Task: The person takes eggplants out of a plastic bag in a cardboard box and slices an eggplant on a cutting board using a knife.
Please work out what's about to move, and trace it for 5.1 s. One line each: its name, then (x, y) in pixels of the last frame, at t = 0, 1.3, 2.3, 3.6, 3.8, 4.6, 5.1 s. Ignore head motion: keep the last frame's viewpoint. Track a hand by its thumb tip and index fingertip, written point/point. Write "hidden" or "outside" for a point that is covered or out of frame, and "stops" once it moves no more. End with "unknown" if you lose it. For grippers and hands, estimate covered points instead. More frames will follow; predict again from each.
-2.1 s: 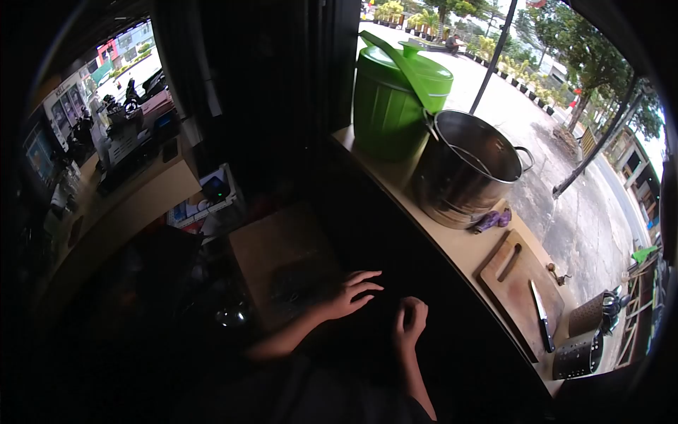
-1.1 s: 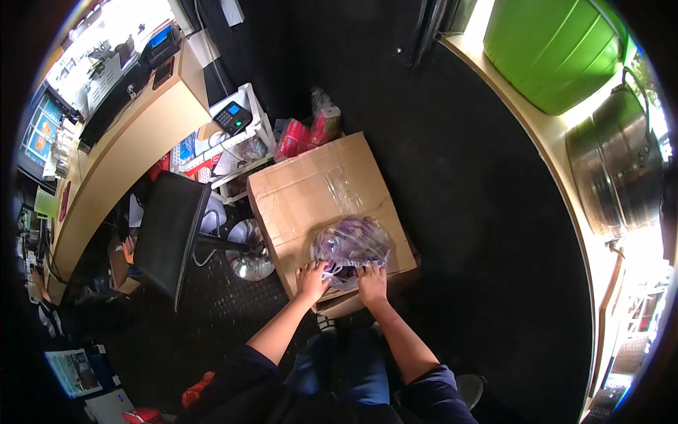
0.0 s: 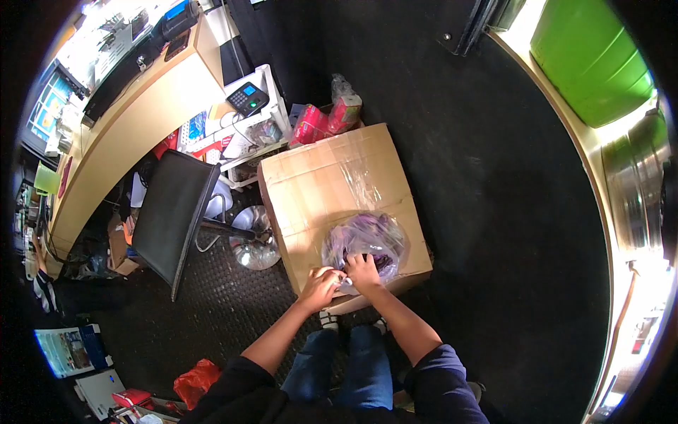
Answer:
plump purple eggplant: hidden hidden (400, 260) (342, 235) (341, 242) (318, 252) (352, 285)
left hand: (338, 283)/(339, 279) (333, 282)/(325, 274) (338, 284)/(335, 281) (352, 245)/(354, 242) (351, 253)/(353, 248) (331, 257)/(337, 255) (346, 290)/(351, 278)
right hand: (350, 271)/(349, 266) (361, 274)/(363, 257) (394, 261)/(406, 257) (396, 244)/(397, 233) (394, 252)/(396, 241) (374, 258)/(370, 251) (366, 238)/(364, 227)

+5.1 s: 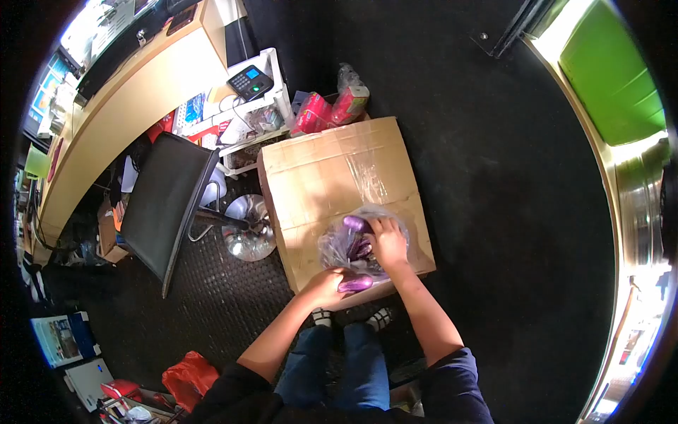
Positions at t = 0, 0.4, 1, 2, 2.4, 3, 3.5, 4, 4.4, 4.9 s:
clear plastic bag of eggplants: (358, 244) (363, 246) (364, 247) (365, 251) (362, 254) (366, 260) stops
plump purple eggplant: (355, 284) (354, 290) (355, 292) (346, 272) (348, 284) (341, 277) (326, 255) (328, 259) (395, 258) (621, 340)
slender long-stemmed eggplant: hidden hidden hidden hidden hidden (346, 290) (340, 270) (341, 274) (400, 277) (599, 353)
small purple eggplant: hidden hidden hidden hidden (376, 250) (380, 232) (390, 239) (401, 244) (474, 298) (606, 388)
dark purple eggplant: (357, 224) (365, 208) stops
left hand: (348, 289)/(354, 277) (344, 296)/(347, 289) (349, 301)/(349, 290) (353, 284)/(351, 274) (352, 297)/(353, 280) (348, 291)/(346, 280) (338, 266)/(346, 263) (341, 272)/(346, 267) (404, 282)/(409, 275) (608, 367)/(606, 348)
right hand: (372, 236)/(370, 223) (383, 249)/(380, 241) (378, 260)/(379, 248) (379, 263)/(380, 256) (385, 261)/(390, 249) (387, 243)/(390, 239) (396, 246)/(389, 242) (409, 242)/(393, 238) (476, 303)/(475, 292) (600, 395)/(608, 381)

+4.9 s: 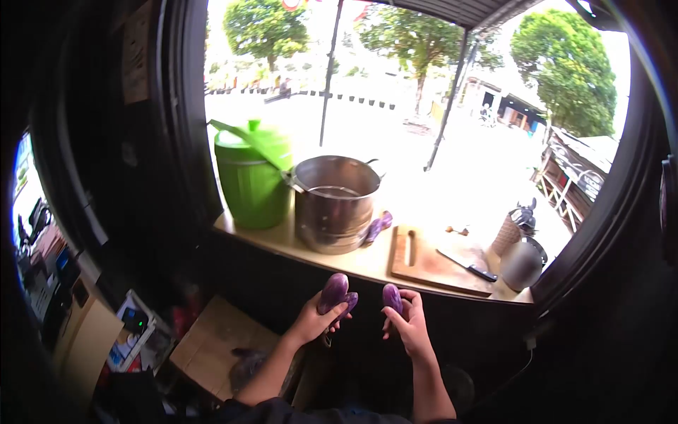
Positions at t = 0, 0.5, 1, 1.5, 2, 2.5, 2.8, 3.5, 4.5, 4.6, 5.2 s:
plump purple eggplant: (333, 291) (403, 212) (409, 217) (450, 243) (441, 252) (435, 252) stops
slender long-stemmed eggplant: (349, 303) (360, 275) (370, 250) (378, 229) stops
small purple eggplant: (392, 300) (401, 228) (398, 230) stops
black-handled knife: (468, 266) (468, 266) (468, 266) (469, 263) (469, 260) (470, 256) (472, 255) (456, 250) (454, 250) (450, 246) (448, 242)
left hand: (346, 305)/(345, 298) (399, 227)/(393, 210) (399, 225)/(399, 211) (444, 251)/(445, 236) (430, 259)/(437, 246) (424, 243)/(434, 232) (443, 252)/(427, 243) (443, 259)/(440, 246) stops
right hand: (385, 309)/(396, 294) (396, 231)/(403, 217) (423, 236)/(418, 226) (453, 248)/(451, 237) (472, 265)/(478, 249) (479, 269)/(482, 264) (481, 268)/(484, 263) (465, 274)/(465, 258) (463, 272)/(462, 260) (458, 268)/(458, 256) (456, 261)/(454, 252)

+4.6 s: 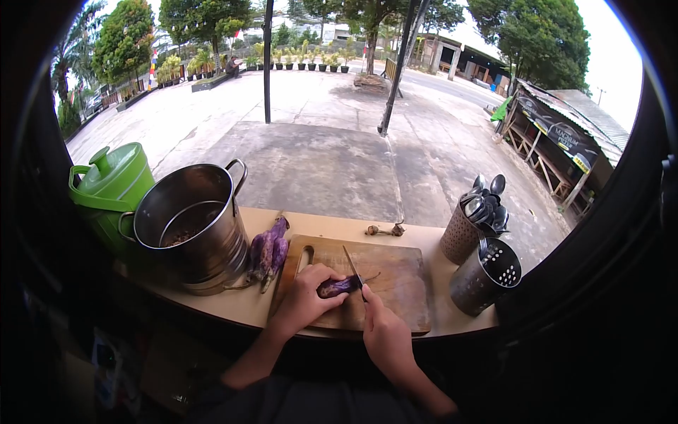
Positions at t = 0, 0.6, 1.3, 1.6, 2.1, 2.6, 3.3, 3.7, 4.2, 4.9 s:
black-handled knife: (356, 276) (353, 269) (361, 294) (358, 287) (399, 302) (378, 267) (380, 208) (376, 208) (367, 223) (370, 236)
eggplant stem end: hidden hidden hidden hidden (368, 294) (368, 289) (383, 234) hidden hidden hidden
left hand: (344, 297)/(339, 280) (343, 294)/(337, 277) (344, 294)/(336, 279) (345, 294)/(337, 278) (338, 280)/(334, 271) (314, 267)/(330, 268) (324, 272)/(334, 271) (337, 283)/(331, 269) (340, 291)/(331, 269) (339, 280)/(338, 272)
right hand: (367, 310)/(367, 292) (364, 300)/(363, 283) (371, 326)/(372, 307) (367, 316)/(367, 302) (399, 324)/(407, 315) (390, 294)/(395, 286) (386, 229)/(396, 227) (378, 229)/(387, 228) (372, 238)/(380, 233) (376, 253)/(374, 226)

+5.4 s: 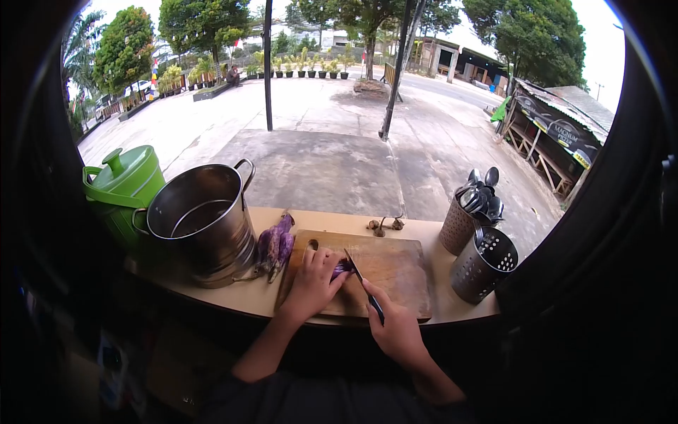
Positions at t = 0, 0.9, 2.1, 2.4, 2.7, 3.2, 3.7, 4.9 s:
black-handled knife: (364, 285) (363, 281) (358, 271) (352, 261) (351, 258) (350, 259) (350, 264) (365, 291)
right hand: (370, 309)/(367, 280) (367, 306)/(366, 280) (364, 297)/(366, 275) (360, 283)/(359, 263) (359, 280)/(358, 260) (358, 278)/(357, 260) (358, 285)/(357, 268) (371, 317)/(369, 288)

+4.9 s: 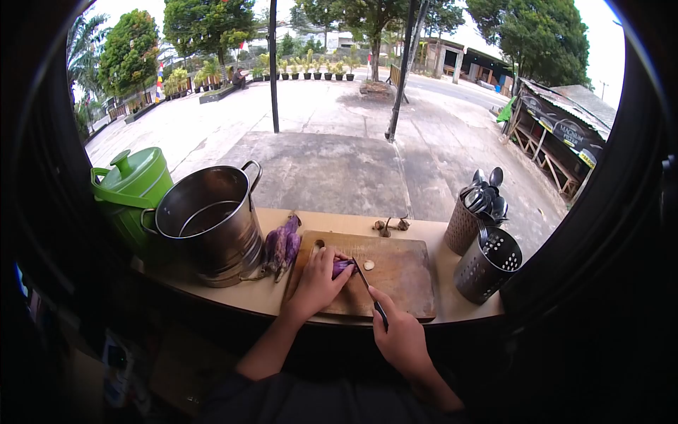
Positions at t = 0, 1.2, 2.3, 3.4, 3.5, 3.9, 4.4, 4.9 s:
black-handled knife: (370, 290) (359, 267) (356, 262) (357, 266) (355, 263) (355, 266) (355, 268) (359, 275)
right hand: (376, 316)/(374, 287) (365, 293)/(366, 272) (362, 286)/(363, 266) (363, 290)/(364, 270) (363, 285)/(362, 265) (362, 289)/(363, 270) (362, 288)/(364, 270) (364, 294)/(364, 274)

